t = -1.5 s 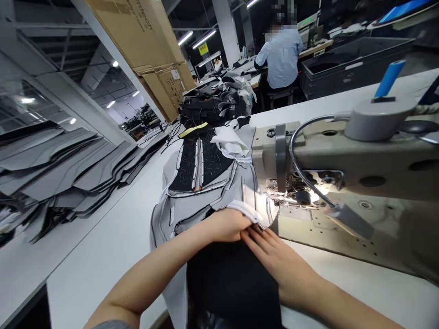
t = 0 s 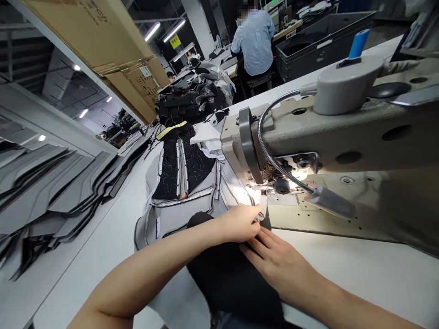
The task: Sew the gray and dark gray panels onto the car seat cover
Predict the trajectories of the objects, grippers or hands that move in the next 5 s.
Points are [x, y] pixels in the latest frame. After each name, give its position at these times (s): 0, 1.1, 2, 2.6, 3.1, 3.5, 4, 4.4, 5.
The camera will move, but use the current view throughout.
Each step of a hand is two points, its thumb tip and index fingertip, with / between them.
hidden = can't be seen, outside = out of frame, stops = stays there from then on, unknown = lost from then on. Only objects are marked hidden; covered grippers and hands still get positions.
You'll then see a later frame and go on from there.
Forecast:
gray and black car seat cover: [184, 197] [185, 193] [189, 192] [190, 187] stops
dark gray fabric panel: [237, 279] [243, 289] [248, 284] [254, 280] [256, 275] [258, 275] [258, 273] [258, 273] [260, 279]
left hand: [256, 223]/[261, 220] [257, 225]/[263, 200] [260, 217]/[266, 207] [260, 209]/[266, 210] [260, 215]/[265, 201] [259, 218]/[266, 208] [260, 218]/[265, 206] [258, 218]/[264, 202] [258, 217]/[259, 199]
right hand: [253, 266]/[239, 245] [246, 278]/[227, 260] [249, 262]/[232, 245] [260, 244]/[247, 227] [282, 219]/[275, 221] [281, 206]/[266, 199] [278, 205]/[268, 199] [278, 205]/[269, 198] [278, 209]/[265, 198]

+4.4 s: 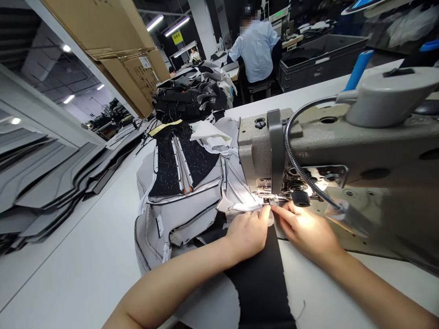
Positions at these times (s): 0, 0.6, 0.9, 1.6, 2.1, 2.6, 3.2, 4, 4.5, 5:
gray and black car seat cover: [187, 192] [186, 191] [188, 191] [191, 190] [196, 178] [201, 171] [204, 167] hidden hidden [196, 167]
dark gray fabric panel: [261, 288] [262, 295] [264, 302] [266, 315] [261, 314] [247, 302] [254, 285] hidden hidden [245, 278]
left hand: [261, 227]/[267, 211] [261, 226]/[262, 207] [259, 224]/[261, 209] [261, 262]/[265, 221] [254, 250]/[265, 209] [252, 225]/[260, 214] [244, 219]/[237, 217] unknown
right hand: [283, 214]/[272, 206] [281, 218]/[268, 206] [283, 225]/[271, 212] [280, 301]/[268, 290] [267, 312]/[246, 290] [279, 276]/[260, 259] [278, 235]/[263, 224] unknown

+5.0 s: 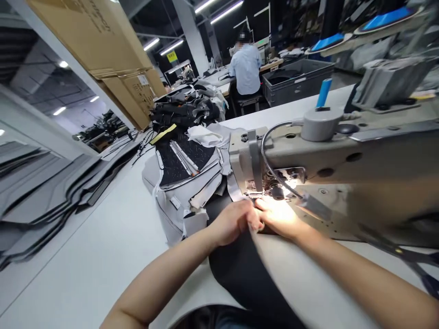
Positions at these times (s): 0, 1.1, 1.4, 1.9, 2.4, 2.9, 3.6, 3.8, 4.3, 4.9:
gray and black car seat cover: [196, 174] [200, 173] [201, 172] [200, 172] [200, 171] [200, 173] [192, 179] [171, 177] [168, 200] [163, 231]
dark gray fabric panel: [241, 270] [242, 278] [245, 274] [242, 278] [242, 279] [239, 275] [236, 281] [238, 278] [242, 266] [228, 275]
left hand: [258, 213]/[260, 225] [252, 209]/[254, 207] [251, 206]/[256, 206] [246, 205]/[251, 206] [252, 209]/[259, 209] [257, 209]/[257, 207] [187, 195]/[193, 187] [144, 199]/[158, 192] unknown
right hand: [256, 214]/[259, 217] [274, 239]/[251, 216] [272, 233]/[258, 218] [271, 238]/[251, 220] [271, 238]/[255, 228] [271, 236]/[252, 219] [215, 229]/[204, 213] [212, 221]/[209, 204] [229, 316]/[216, 301] [261, 262]/[234, 248]

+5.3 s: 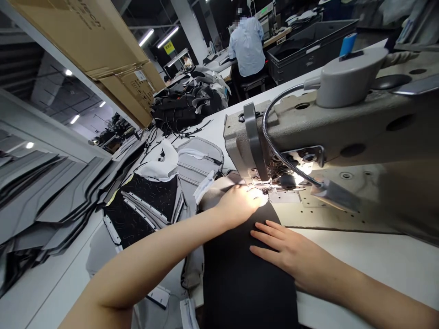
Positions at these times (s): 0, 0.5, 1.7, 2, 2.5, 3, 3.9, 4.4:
gray and black car seat cover: [170, 227] [168, 241] [166, 240] [164, 261] [168, 273] [167, 268] [186, 247] [197, 232]
dark gray fabric panel: [247, 270] [240, 267] [234, 250] [241, 278] [253, 296] [241, 281] [258, 231] [258, 225]
left hand: [255, 203]/[261, 200] [256, 208]/[264, 201] [203, 220]/[220, 209] [232, 244]/[238, 237] [257, 273]/[262, 263] [250, 251]/[261, 228] [259, 209]/[264, 206] [266, 201]/[264, 207]
right hand: [285, 264]/[250, 248] [262, 270]/[236, 255] [257, 269]/[226, 260] [258, 296]/[229, 288] [227, 221]/[226, 216] [264, 283]/[252, 274] [271, 254]/[254, 237] [280, 232]/[261, 223]

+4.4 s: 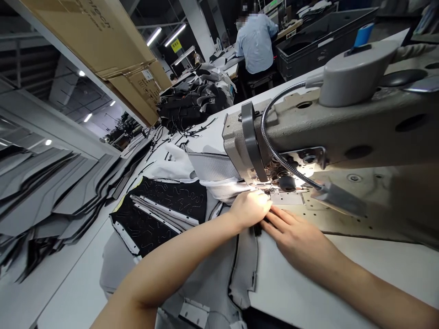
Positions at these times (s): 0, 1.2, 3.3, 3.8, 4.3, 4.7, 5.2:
gray and black car seat cover: [198, 230] [204, 230] [210, 233] [211, 233] [207, 235] [214, 242] [212, 242]
dark gray fabric panel: [258, 227] [258, 213] hidden hidden hidden hidden hidden
left hand: [268, 203]/[265, 208] [247, 218]/[266, 207] [261, 214]/[269, 210] [261, 214]/[270, 210] [266, 223]/[269, 218] [259, 221]/[265, 215] [254, 227]/[263, 213]
right hand: [281, 234]/[261, 224] [257, 251]/[245, 231] [252, 233]/[240, 228] [251, 230]/[238, 224] [259, 236]/[239, 230] [263, 245]/[263, 253] [260, 252]/[253, 253]

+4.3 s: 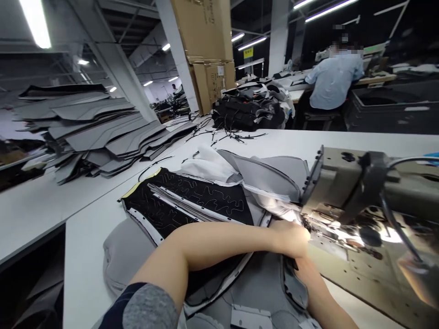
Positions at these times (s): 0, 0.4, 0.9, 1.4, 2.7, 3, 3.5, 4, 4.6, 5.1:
gray and black car seat cover: [230, 228] [234, 239] [230, 238] [125, 270] [89, 298] [91, 291] [93, 296] [93, 296] [93, 295] [92, 301]
left hand: [299, 250]/[301, 248] [293, 245]/[298, 242] [284, 247]/[297, 240] [144, 325]/[160, 314] [174, 251]/[167, 263] [167, 244]/[166, 262] [177, 268]/[168, 267] [180, 258]/[172, 271] [179, 256]/[172, 269] [184, 279]/[174, 294]
right hand: [283, 258]/[262, 241] [290, 268]/[283, 275] [287, 272]/[275, 269] [223, 211]/[224, 207] [173, 245]/[181, 257] [179, 242]/[183, 259] [179, 260]/[185, 271] [179, 257]/[188, 274] [183, 268]/[191, 277] [188, 272]/[194, 284]

